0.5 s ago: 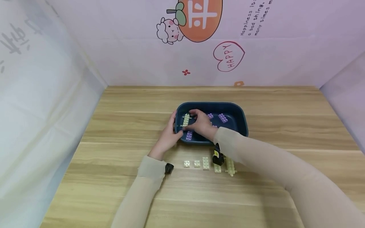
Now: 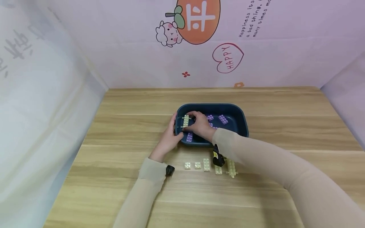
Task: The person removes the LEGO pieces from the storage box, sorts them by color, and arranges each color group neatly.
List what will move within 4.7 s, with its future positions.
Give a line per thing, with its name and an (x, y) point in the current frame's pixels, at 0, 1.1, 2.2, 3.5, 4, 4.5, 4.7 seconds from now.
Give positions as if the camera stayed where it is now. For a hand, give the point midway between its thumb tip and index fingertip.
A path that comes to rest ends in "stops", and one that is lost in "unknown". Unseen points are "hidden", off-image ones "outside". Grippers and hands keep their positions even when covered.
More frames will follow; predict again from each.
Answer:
pale yellow LEGO car base with axles: (186, 122) (200, 113) (242, 132) (247, 163) stops
right hand: (188, 122) (202, 113) (244, 131) (248, 162) stops

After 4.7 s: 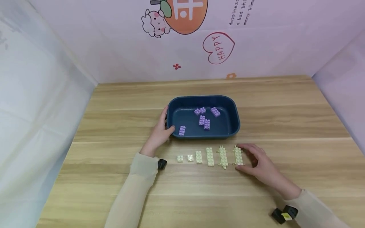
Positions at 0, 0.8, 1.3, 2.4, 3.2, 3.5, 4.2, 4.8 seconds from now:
pale yellow LEGO car base with axles: (238, 156) (239, 167) stops
small square purple LEGO brick: (202, 110) (202, 110) hidden (196, 110) (194, 108) (193, 117) (183, 163) (180, 175)
right hand: (240, 156) (212, 104) (202, 108) (198, 110) (196, 107) (195, 117) (186, 165) (182, 178)

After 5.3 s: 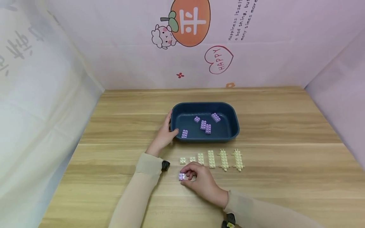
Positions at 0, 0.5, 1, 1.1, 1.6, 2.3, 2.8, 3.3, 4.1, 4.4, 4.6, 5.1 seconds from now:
small square purple LEGO brick: (197, 119) (197, 119) (197, 119) (197, 119) (197, 119) (197, 119) (197, 120) (197, 119) (197, 112) (196, 111) (195, 110) (199, 108)
right hand: (185, 178) (185, 177) (200, 130) (203, 120) (204, 112) (200, 115) (200, 118) (199, 118) (199, 112) (198, 111) (198, 110) (203, 107)

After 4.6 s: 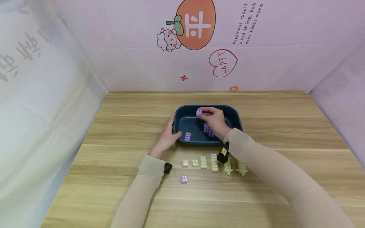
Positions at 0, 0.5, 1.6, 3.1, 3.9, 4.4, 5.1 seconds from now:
small square purple LEGO brick: (199, 112) (203, 111) (201, 158) (193, 179) stops
right hand: (202, 112) (207, 110) (204, 160) (196, 181) (201, 151) (198, 131) (192, 129)

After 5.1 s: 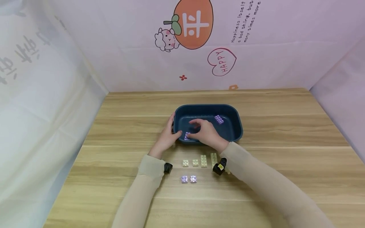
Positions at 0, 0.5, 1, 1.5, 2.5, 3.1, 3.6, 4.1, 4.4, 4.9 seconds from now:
rectangular purple LEGO brick: (187, 136) (187, 135) (188, 133) (188, 126) (198, 138) (203, 175) (202, 179) (202, 181) stops
right hand: (192, 129) (191, 133) (192, 134) (192, 127) (202, 139) (205, 175) (204, 180) (204, 181) (204, 181) (217, 139)

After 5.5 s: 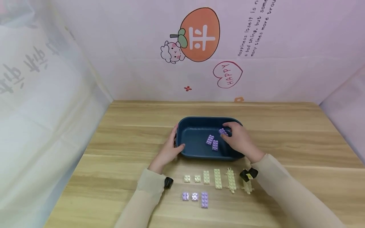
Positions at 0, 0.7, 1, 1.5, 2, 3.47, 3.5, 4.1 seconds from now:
rectangular purple LEGO brick: (222, 132) (221, 133) (220, 134) (220, 130) (220, 128) (224, 179) (224, 181) (217, 201)
right hand: (226, 130) (224, 133) (224, 133) (223, 131) (223, 129) (227, 179) (227, 181) (219, 201)

